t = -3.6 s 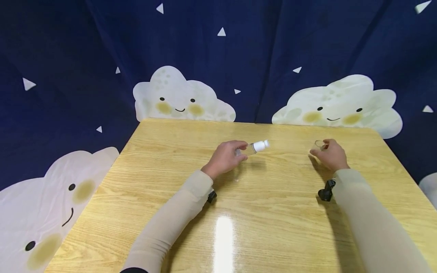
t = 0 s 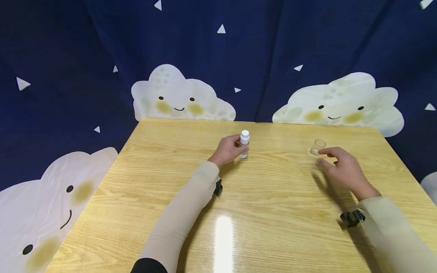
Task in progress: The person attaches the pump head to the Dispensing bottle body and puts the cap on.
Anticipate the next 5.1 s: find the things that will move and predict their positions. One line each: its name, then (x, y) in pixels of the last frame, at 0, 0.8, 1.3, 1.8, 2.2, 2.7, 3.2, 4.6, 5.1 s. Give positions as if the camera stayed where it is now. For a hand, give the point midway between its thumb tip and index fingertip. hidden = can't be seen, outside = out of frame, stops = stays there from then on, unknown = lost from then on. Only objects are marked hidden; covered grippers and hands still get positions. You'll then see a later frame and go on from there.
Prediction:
small clear bottle with white pump head: (244, 144) (244, 144) (244, 144) (246, 144) (253, 143) stops
clear plastic cap: (318, 147) (318, 147) (318, 147) (315, 146) (315, 147) (315, 147) (314, 144) (302, 139) (294, 133)
left hand: (249, 145) (248, 146) (249, 146) (251, 145) (258, 145) stops
right hand: (320, 156) (324, 143) (319, 145) (314, 148) (314, 148) (314, 149) (313, 146) (300, 140) (293, 133)

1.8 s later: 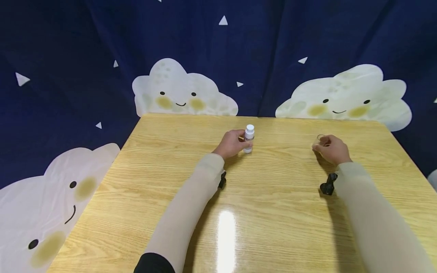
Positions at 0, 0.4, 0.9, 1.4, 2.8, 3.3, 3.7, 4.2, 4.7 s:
clear plastic cap: (319, 141) (319, 141) (319, 141) (318, 139) (306, 134) (298, 128) (288, 128) (283, 127) (280, 123)
right hand: (318, 142) (318, 143) (318, 143) (317, 140) (304, 134) (297, 127) (290, 129) (285, 127) (286, 125)

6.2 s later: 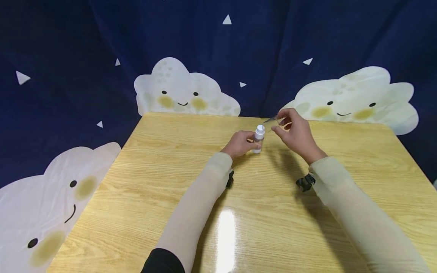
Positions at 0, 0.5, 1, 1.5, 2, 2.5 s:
clear plastic cap: (270, 124) (268, 124) (265, 123) (264, 124) (261, 129) (261, 130)
right hand: (277, 121) (271, 121) (265, 122) (264, 125) (262, 129) (262, 130)

